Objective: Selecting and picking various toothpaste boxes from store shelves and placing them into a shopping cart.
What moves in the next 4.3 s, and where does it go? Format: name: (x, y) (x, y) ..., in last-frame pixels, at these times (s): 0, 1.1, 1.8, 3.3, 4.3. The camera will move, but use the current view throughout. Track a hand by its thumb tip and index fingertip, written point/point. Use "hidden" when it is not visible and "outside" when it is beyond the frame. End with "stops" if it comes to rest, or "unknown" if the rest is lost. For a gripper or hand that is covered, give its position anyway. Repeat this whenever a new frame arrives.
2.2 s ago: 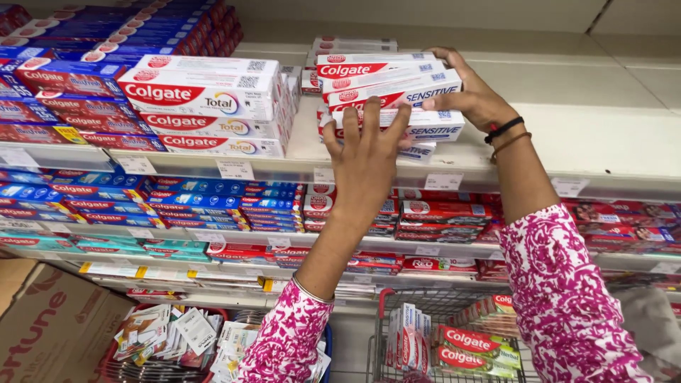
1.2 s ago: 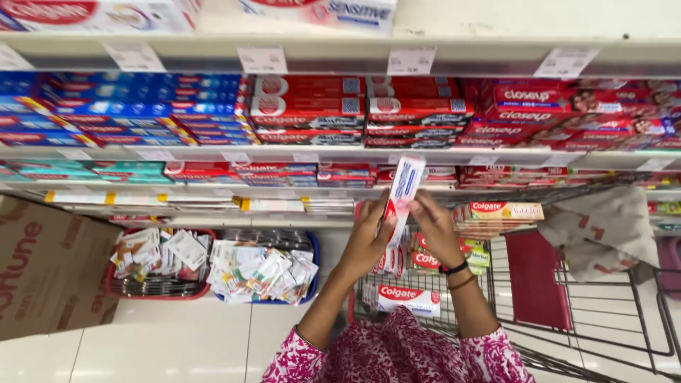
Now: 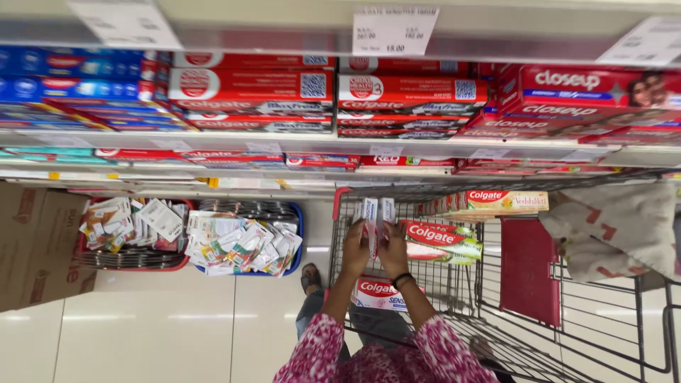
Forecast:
white Colgate Sensitive toothpaste box: hidden outside (379, 222) hidden hidden
white Colgate Sensitive toothpaste box: outside outside outside outside (385, 97)
left hand: (364, 235)/(365, 219) (217, 19)/outside (381, 230)/(370, 214) (260, 118)/(238, 82) (305, 147)/(294, 103)
right hand: (382, 240)/(384, 221) (451, 15)/outside (387, 237)/(387, 224) (401, 97)/(422, 58) (517, 64)/(507, 69)

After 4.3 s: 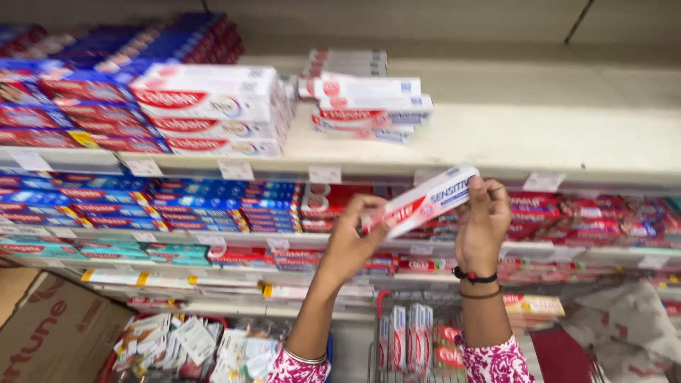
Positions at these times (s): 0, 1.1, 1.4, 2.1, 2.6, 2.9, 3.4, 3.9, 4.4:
white Colgate Sensitive toothpaste box: (421, 202) (401, 327) hidden hidden hidden hidden hidden hidden hidden
white Colgate Sensitive toothpaste box: (375, 111) hidden hidden (372, 107) (410, 149) (428, 251) (414, 320) (411, 316) hidden
left hand: (388, 219)/(381, 201) (393, 340)/(393, 327) (403, 310)/(404, 303) (348, 132)/(309, 100) (371, 164)/(352, 133) (424, 274)/(420, 248) (414, 332)/(407, 315) (403, 328)/(400, 319) (380, 223)/(381, 213)
right hand: (480, 184)/(478, 187) (416, 340)/(414, 324) (419, 318)/(418, 303) (414, 125)/(442, 91) (463, 148)/(483, 128) (446, 237)/(448, 228) (419, 337)/(421, 327) (415, 330)/(417, 321) (447, 203)/(450, 193)

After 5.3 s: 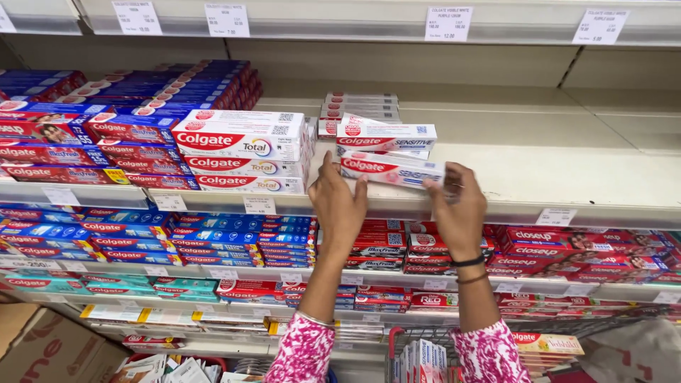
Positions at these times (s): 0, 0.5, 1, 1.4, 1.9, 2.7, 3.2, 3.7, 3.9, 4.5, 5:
white Colgate Sensitive toothpaste box: (392, 170) (463, 289) (442, 369) (428, 364) (424, 375) hidden hidden hidden hidden hidden hidden
white Colgate Sensitive box with red tape: hidden (377, 183) (377, 183) (377, 183) (377, 183) (377, 183) (421, 225) (432, 347) (424, 367) (410, 367) hidden
left hand: (363, 179)/(327, 152) (449, 317)/(442, 289) outside/(433, 373) outside/(418, 367) outside/(399, 378) (379, 220)/(370, 204) (385, 230)/(356, 203) (417, 367)/(417, 354) outside/(421, 368) outside/(398, 367) (406, 360)/(407, 349)
right hand: (419, 185)/(444, 171) (491, 264)/(493, 260) (445, 373)/(443, 363) (432, 373)/(436, 368) outside/(410, 369) (438, 205)/(445, 195) (459, 238)/(475, 221) (442, 334)/(446, 318) (429, 364)/(436, 357) (412, 375)/(406, 363) (422, 345)/(418, 332)

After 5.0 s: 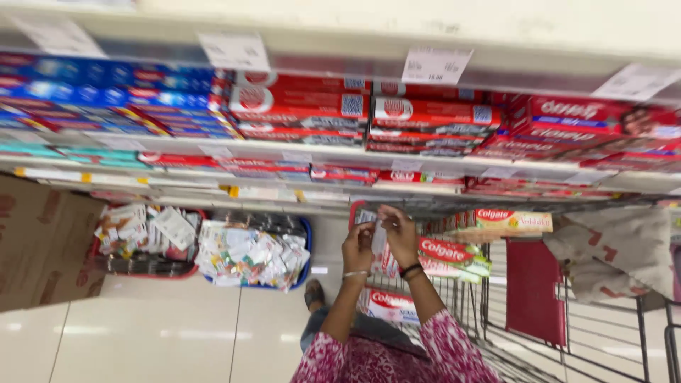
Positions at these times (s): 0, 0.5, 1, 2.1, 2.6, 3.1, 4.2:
white Colgate Sensitive toothpaste box: outside outside outside (380, 230) (379, 230) hidden hidden
left hand: (366, 234)/(368, 224) (289, 30)/outside outside (371, 253)/(366, 232) (371, 254)/(375, 231) (372, 215)/(374, 206) outside
right hand: (384, 221)/(382, 208) (417, 12)/outside outside (382, 234)/(386, 228) (382, 240)/(377, 227) (395, 203)/(393, 186) outside

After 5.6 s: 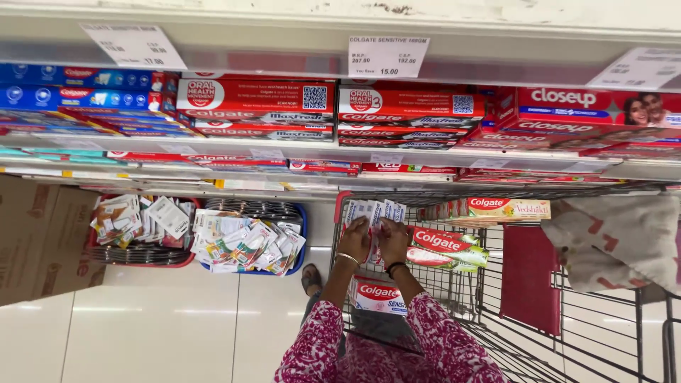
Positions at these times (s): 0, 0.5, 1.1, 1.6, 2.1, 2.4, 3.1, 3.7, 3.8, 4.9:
white Colgate Sensitive box with red tape: outside outside outside outside (382, 205) (368, 221) (364, 217) hidden hidden hidden
left hand: (364, 235)/(368, 219) (336, 194)/(340, 182) outside outside (376, 223)/(375, 180) (365, 239)/(358, 216) (352, 236)/(349, 216) (334, 203)/(342, 193) (293, 159)/(306, 145) outside
right hand: (378, 229)/(382, 218) (399, 171)/(404, 159) outside outside (412, 176)/(430, 158) (374, 222)/(376, 210) (366, 223)/(372, 202) (382, 186)/(383, 170) (385, 136)/(388, 119) outside

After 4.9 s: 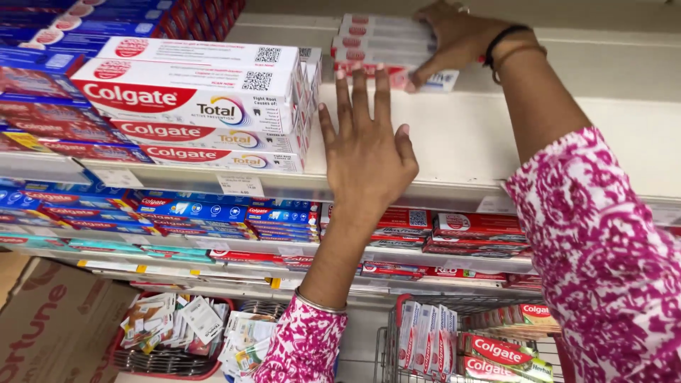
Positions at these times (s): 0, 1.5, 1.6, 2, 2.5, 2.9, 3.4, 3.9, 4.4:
white Colgate Sensitive toothpaste box: (396, 78) (455, 314) (436, 320) (419, 322) hidden hidden hidden hidden hidden
white Colgate Sensitive toothpaste box: (385, 56) (419, 104) (419, 104) (419, 104) (419, 104) (419, 104) (444, 123) (446, 289) (411, 316)
white Colgate Sensitive box with red tape: (383, 41) hidden hidden hidden hidden (442, 84) (442, 84) hidden hidden
left hand: (405, 134)/(378, 64) (450, 342)/(442, 327) (437, 339)/(430, 329) (415, 358)/(419, 335) (425, 328)/(425, 313) (408, 172)/(398, 144) (397, 150)/(342, 118) (426, 321)/(419, 301) (408, 363)/(404, 331)
right hand: (417, 90)/(421, 17) (472, 308)/(465, 292) (442, 328)/(441, 313) (421, 332)/(426, 328) (448, 307)/(447, 297) (493, 152)/(516, 132) (468, 139)/(518, 101) (475, 286)/(475, 273) (410, 323)/(420, 317)

